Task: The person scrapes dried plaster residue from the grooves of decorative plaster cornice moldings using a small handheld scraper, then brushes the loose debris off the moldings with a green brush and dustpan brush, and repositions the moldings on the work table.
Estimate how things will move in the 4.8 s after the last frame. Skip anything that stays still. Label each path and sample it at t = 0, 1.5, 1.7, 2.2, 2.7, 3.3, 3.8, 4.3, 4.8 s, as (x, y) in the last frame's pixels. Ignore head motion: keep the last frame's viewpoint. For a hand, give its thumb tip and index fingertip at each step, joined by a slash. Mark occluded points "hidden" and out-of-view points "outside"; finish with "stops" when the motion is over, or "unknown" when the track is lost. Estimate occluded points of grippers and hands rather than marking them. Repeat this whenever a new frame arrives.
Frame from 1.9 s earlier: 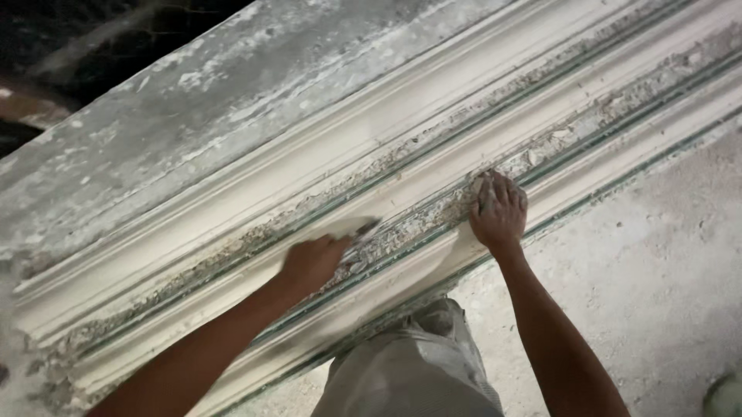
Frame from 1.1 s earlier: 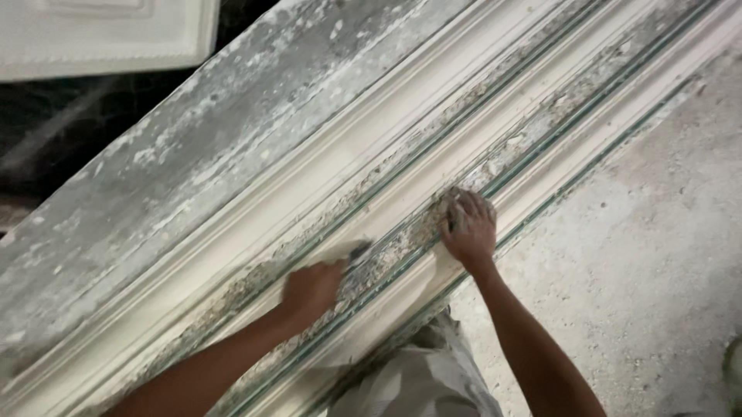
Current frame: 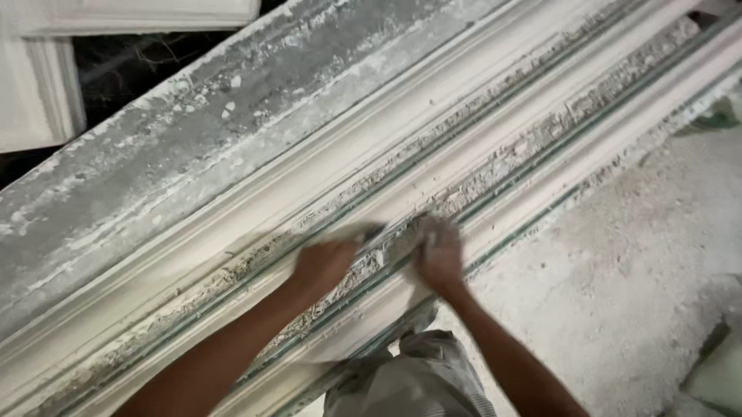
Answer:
small dark metal scraper: (369, 234) (415, 199) (487, 149) (492, 145) (536, 118) (539, 118) (555, 106) (542, 120) (393, 373)
left hand: (351, 254)/(352, 253) (398, 218)/(406, 205) (463, 179)/(463, 174) (475, 169)/(473, 167) (506, 149)/(502, 147) (528, 136)/(524, 135) (529, 138)/(533, 125) (521, 155)/(513, 141) (420, 348)/(410, 354)
right hand: (421, 238)/(431, 211) (510, 171)/(524, 143) (514, 166)/(523, 140) (518, 168)/(528, 144) (522, 164)/(535, 144) (524, 170)/(537, 147) (520, 173)/(526, 160) (515, 183)/(517, 165) (478, 208)/(474, 203)

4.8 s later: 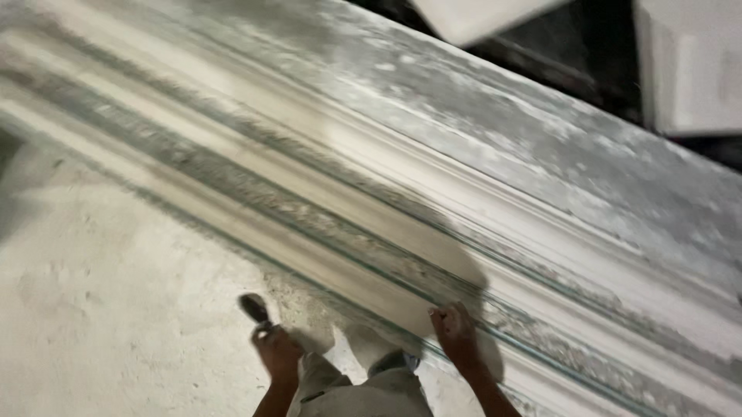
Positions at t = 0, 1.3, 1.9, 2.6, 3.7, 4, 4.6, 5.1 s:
small dark metal scraper: (255, 309) (12, 188) (3, 5) outside stops
green hand brush: hidden hidden outside outside (130, 127) (71, 89) (48, 51) (67, 31)
left hand: (286, 323)/(278, 318) (31, 216)/(53, 218) (15, 39)/(13, 44) outside (92, 104)/(103, 109) (49, 97)/(59, 96) (32, 55)/(46, 58) (62, 40)/(72, 37)
right hand: (432, 316)/(434, 311) (99, 167)/(111, 169) (138, 92)/(147, 103) outside (160, 127)/(167, 122) (140, 123)/(155, 117) (141, 147)/(155, 141) (138, 133)/(153, 125)

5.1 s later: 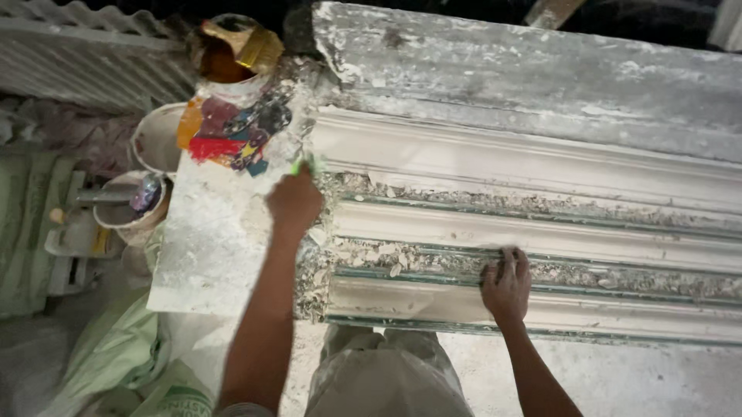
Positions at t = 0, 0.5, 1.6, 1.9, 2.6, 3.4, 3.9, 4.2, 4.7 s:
green hand brush: (305, 169) (336, 186) (446, 211) (473, 198) (350, 191) (443, 233) (337, 252) (355, 246) (389, 223)
left hand: (325, 186)/(320, 176) (364, 198)/(355, 175) (460, 202)/(441, 184) (488, 191)/(474, 166) (390, 188)/(368, 162) (461, 250)/(442, 224) (364, 248)/(359, 235) (367, 254)/(356, 217) (397, 254)/(412, 221)
right hand: (493, 264)/(506, 249) (494, 266)/(504, 250) (583, 223)/(589, 208) (583, 226)/(585, 210) (606, 234)/(601, 231) (531, 244)/(527, 235) (480, 269)/(490, 247) (461, 261)/(467, 238) (459, 182)/(466, 162)

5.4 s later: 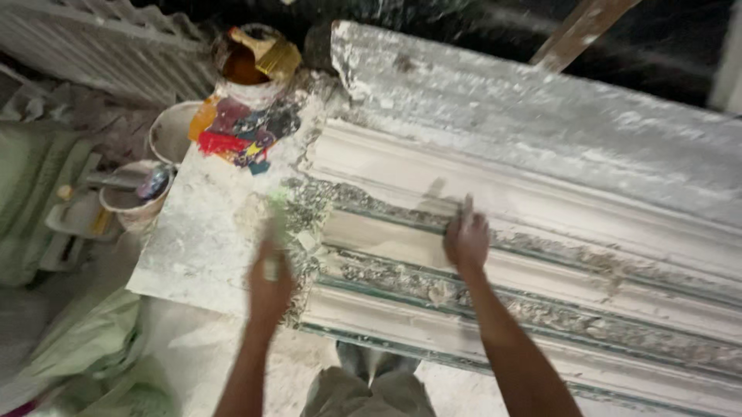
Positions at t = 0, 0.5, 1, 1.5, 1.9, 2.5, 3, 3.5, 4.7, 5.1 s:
green hand brush: (276, 220) (280, 235) (284, 252) (218, 242) (274, 331) (432, 320) (511, 323) (510, 307) (413, 347) (591, 360)
left hand: (290, 254)/(284, 231) (308, 251)/(298, 244) (309, 268)/(294, 231) (245, 278)/(222, 251) (278, 342)/(274, 316) (420, 328)/(413, 293) (504, 315)/(487, 285) (504, 303)/(485, 277) (434, 366)/(409, 343) (569, 367)/(557, 336)
right hand: (452, 222)/(467, 199) (446, 308)/(450, 288) (504, 333)/(507, 328) (430, 370)/(429, 364) (431, 351)/(419, 356) (487, 367)/(469, 363) (537, 377)/(516, 377) (632, 384)/(618, 387) outside/(591, 410) outside/(661, 402)

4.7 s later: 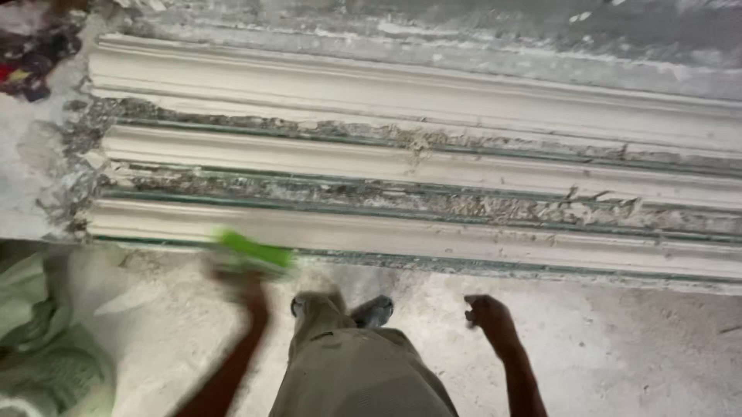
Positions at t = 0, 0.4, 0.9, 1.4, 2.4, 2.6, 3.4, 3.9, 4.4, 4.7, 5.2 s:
green hand brush: (249, 257) (438, 245) (458, 231) (344, 187) (471, 198) (288, 149) (465, 166) (402, 158) (520, 174) (348, 214) (360, 194)
left hand: (272, 272)/(249, 255) (416, 254)/(409, 229) (445, 233)/(434, 211) (360, 207)/(344, 187) (442, 195)/(438, 172) (292, 152)/(272, 135) (466, 162)/(442, 148) (410, 172)/(385, 151) (505, 201)/(484, 171) (358, 209)/(316, 197) (351, 204)/(316, 179)
right hand: (469, 306)/(467, 299) (523, 290)/(520, 277) (490, 243)/(495, 227) (512, 224)/(533, 212) (541, 238)/(573, 221) (590, 242)/(614, 230) (607, 223)/(632, 202) (608, 224)/(639, 202) (630, 217)/(641, 203) (615, 247)/(621, 234) (621, 272)/(614, 265)

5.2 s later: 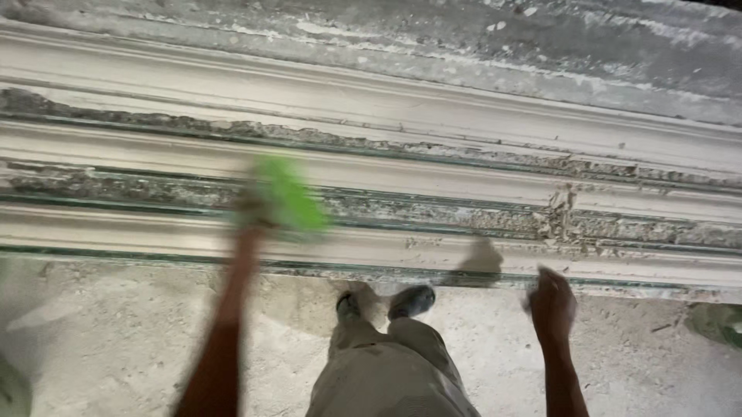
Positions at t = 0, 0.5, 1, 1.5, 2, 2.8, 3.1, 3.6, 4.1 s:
green hand brush: (282, 198) (482, 274) (384, 287) (232, 248) (585, 284) (427, 225) (416, 215) (443, 215) (604, 242)
left hand: (270, 209)/(234, 182) (453, 272)/(447, 245) (395, 312)/(399, 304) (251, 272)/(240, 255) (558, 297)/(552, 272) (420, 245)/(392, 219) (433, 220)/(399, 198) (450, 231)/(452, 197) (591, 258)/(590, 231)
right hand: (543, 278)/(539, 271) (527, 283)/(537, 270) (503, 311)/(484, 305) (547, 322)/(532, 315) (612, 303)/(577, 297) (583, 284)/(566, 280) (596, 262)/(593, 254) (607, 263)/(617, 247) (591, 259)/(606, 247)

